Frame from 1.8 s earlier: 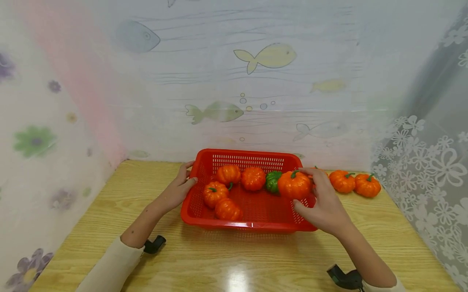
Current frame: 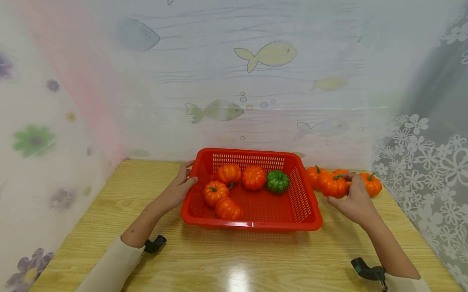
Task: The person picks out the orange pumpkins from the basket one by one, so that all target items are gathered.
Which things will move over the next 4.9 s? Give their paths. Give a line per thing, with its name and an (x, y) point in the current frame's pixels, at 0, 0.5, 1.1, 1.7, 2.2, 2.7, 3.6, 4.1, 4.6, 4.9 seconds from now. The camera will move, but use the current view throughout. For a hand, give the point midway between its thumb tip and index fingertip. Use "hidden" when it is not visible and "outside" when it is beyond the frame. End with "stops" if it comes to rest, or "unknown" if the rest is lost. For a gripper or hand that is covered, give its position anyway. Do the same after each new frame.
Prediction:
small orange pumpkin: (333, 186) (326, 193) (321, 197) stops
right hand: (334, 186) (326, 194) (321, 200) (322, 199) (327, 192) (308, 190) (276, 195) (256, 196) (236, 202) (230, 203)

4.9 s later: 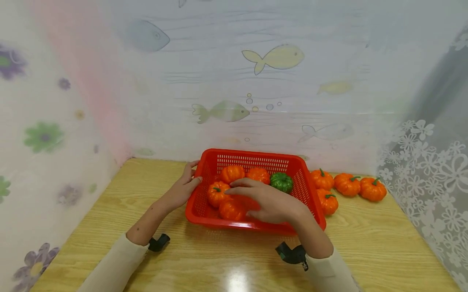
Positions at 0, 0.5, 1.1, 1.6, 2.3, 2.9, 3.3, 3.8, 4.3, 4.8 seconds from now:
small orange pumpkin: (233, 209) (233, 209) (232, 210) (236, 205) (248, 194) (261, 192) (274, 192) (297, 192) (315, 192) (331, 189)
right hand: (234, 204) (228, 211) (229, 212) (233, 207) (246, 194) (261, 191) (275, 192) (297, 191) (316, 194) (331, 191)

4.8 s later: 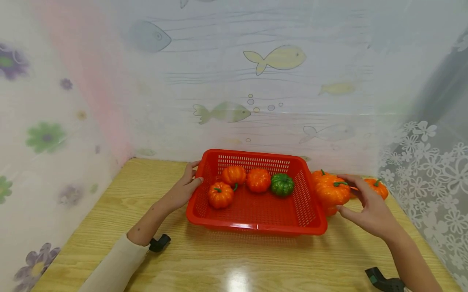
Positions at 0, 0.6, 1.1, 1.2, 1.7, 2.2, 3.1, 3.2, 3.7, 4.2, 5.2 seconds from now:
small orange pumpkin: (333, 191) (349, 191) (354, 196) (355, 196) (354, 205) (354, 205) (357, 209) stops
right hand: (333, 192) (350, 192) (356, 197) (356, 199) (355, 205) (353, 206) (343, 190) (338, 190) (313, 187) (288, 174) (259, 173)

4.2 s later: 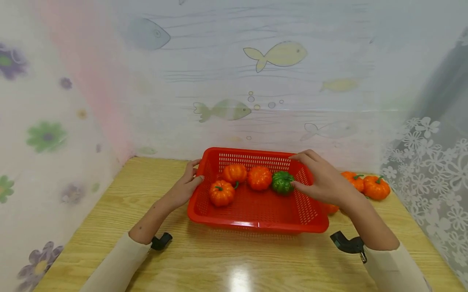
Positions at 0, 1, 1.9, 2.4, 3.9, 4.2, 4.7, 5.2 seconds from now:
small orange pumpkin: (260, 178) (260, 178) (260, 182) (260, 181) (291, 169) (301, 173) (321, 179) (343, 187)
right hand: (288, 172) (260, 171) (255, 182) (255, 181) (287, 170) (298, 172) (319, 178) (343, 186)

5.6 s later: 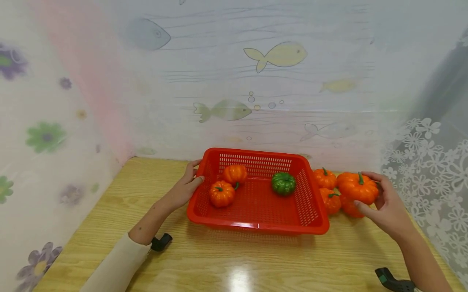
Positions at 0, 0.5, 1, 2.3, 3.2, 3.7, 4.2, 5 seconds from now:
small orange pumpkin: (358, 188) (369, 186) (380, 189) (390, 198) (390, 207) stops
right hand: (355, 188) (366, 186) (378, 186) (388, 196) (389, 204) (387, 206) (383, 204) (381, 193)

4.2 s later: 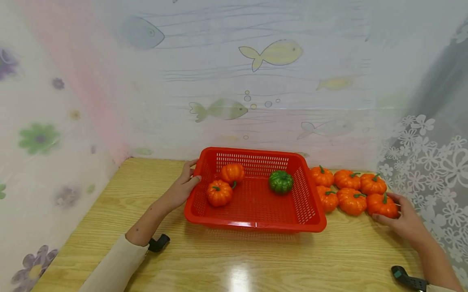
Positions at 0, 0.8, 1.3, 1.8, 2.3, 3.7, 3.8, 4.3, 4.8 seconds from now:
right hand: (379, 201) (377, 190) (362, 183) (340, 177) (314, 169) (265, 162) (262, 160) (249, 158) (232, 165)

